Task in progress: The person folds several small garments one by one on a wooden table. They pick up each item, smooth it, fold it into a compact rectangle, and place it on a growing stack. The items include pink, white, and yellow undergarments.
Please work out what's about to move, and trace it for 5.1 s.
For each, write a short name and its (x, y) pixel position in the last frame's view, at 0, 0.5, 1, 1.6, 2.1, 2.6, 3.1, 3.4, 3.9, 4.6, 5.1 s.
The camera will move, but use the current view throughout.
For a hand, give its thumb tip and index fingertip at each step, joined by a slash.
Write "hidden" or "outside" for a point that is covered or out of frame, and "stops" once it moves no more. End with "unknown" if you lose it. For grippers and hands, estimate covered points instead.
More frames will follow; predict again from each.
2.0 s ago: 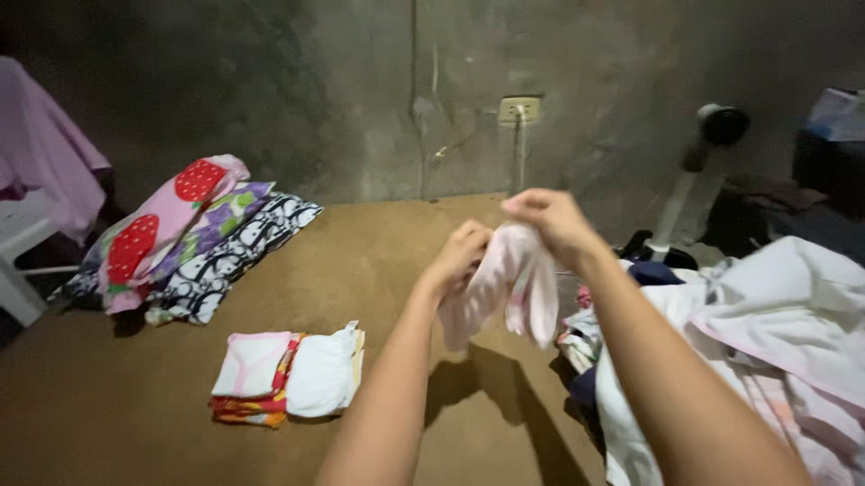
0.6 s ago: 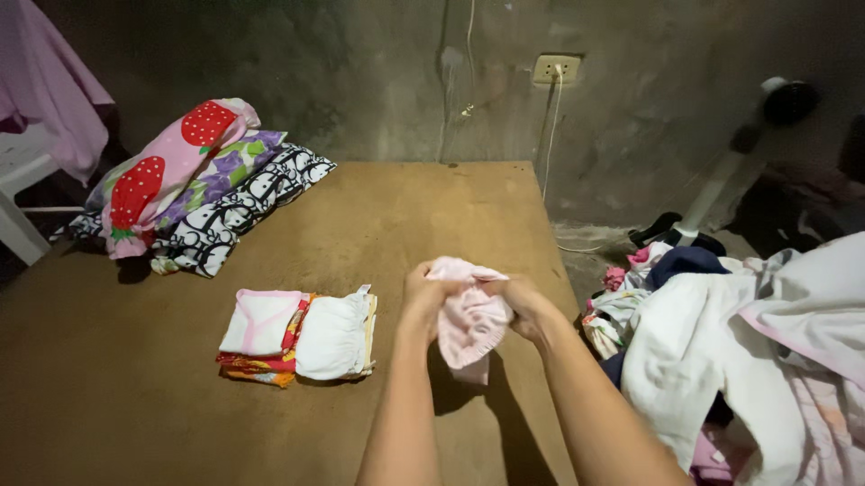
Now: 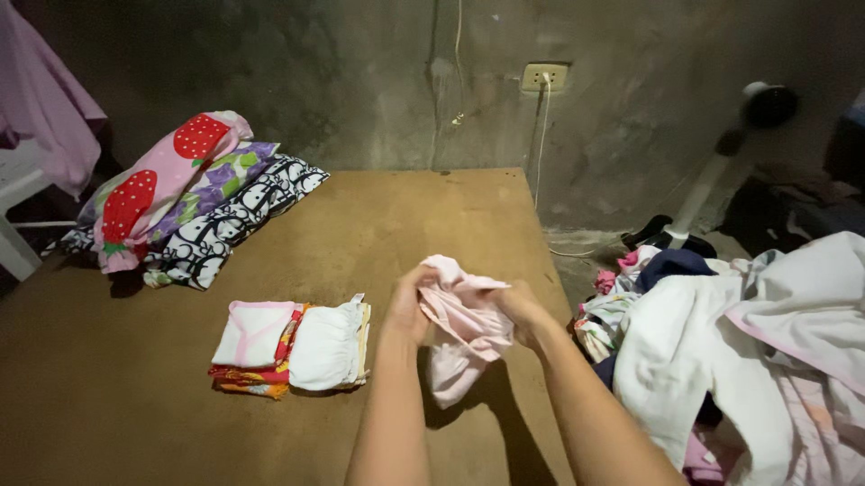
pale pink baby shorts: (462, 324) (473, 301) (464, 296) (466, 322) (469, 319) (453, 326) (463, 313) (461, 293) (462, 301) (499, 287) (487, 193)
left hand: (437, 267)/(448, 268) (426, 263)/(451, 255) (465, 321)/(464, 284) (453, 278)/(457, 269) (441, 281)/(452, 279) (439, 298)/(432, 287) (410, 248)/(465, 247) (460, 268)/(452, 247) (431, 259)/(443, 256) (421, 269)/(419, 269) (411, 231)/(422, 210)
right hand: (480, 298)/(472, 293) (500, 272)/(483, 269) (504, 251)/(492, 252) (480, 298)/(492, 244) (490, 270)/(472, 265) (483, 280)/(470, 275) (494, 258)/(474, 269) (508, 238)/(483, 273) (545, 250)/(555, 241) (517, 247)/(521, 245) (556, 217)/(542, 207)

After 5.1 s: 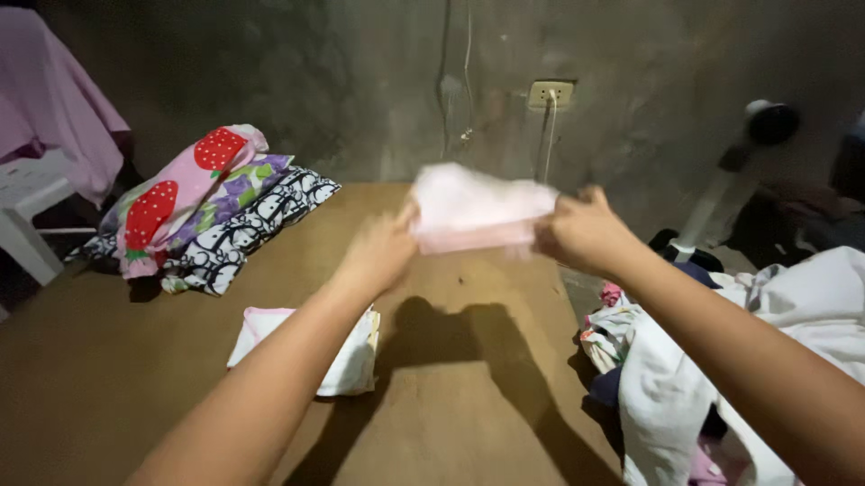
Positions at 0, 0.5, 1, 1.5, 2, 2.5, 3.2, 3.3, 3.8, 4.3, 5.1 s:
pale pink baby shorts: (480, 212) (467, 301) (476, 283) (479, 290) (488, 311) (464, 296) (456, 350) (456, 349) (450, 356) (395, 343) (337, 352)
left hand: (407, 248)/(418, 228) (417, 269)/(406, 261) (410, 232)/(408, 217) (470, 258)/(481, 240) (456, 292)/(452, 283) (438, 292)/(455, 279) (434, 335)/(417, 317) (432, 325)/(409, 314) (433, 349)/(409, 348) (377, 333)/(389, 313) (330, 332)/(322, 312)
right hand: (545, 237)/(532, 227) (533, 264)/(532, 255) (544, 223)/(539, 217) (487, 239)/(481, 244) (509, 263)/(508, 262) (490, 295)/(484, 270) (469, 329)/(467, 322) (465, 316)/(466, 308) (458, 326)/(473, 321) (403, 330)/(387, 305) (346, 320)/(323, 333)

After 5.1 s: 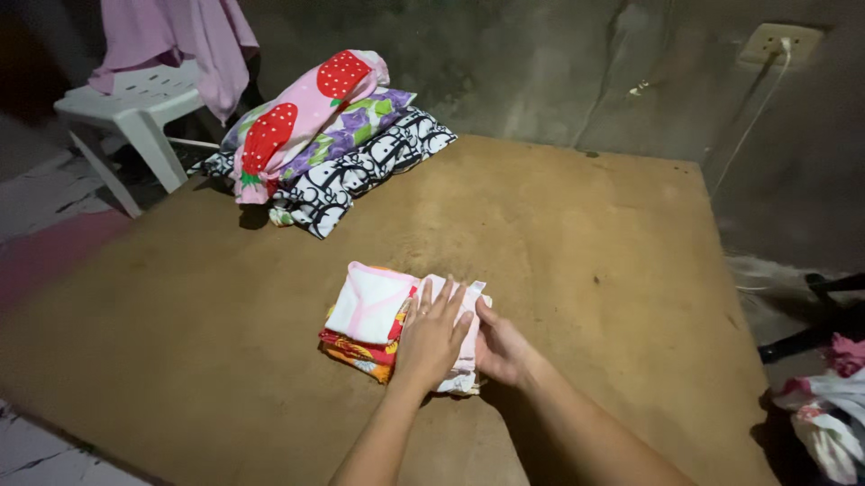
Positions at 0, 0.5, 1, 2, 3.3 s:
white garment with pink trim: outside outside outside hidden (670, 397)
left hand: (470, 316)/(460, 286) (485, 332)/(481, 295) outside outside (629, 299)/(638, 288)
right hand: (482, 300)/(450, 308) (524, 289)/(509, 297) outside/(824, 286) unknown

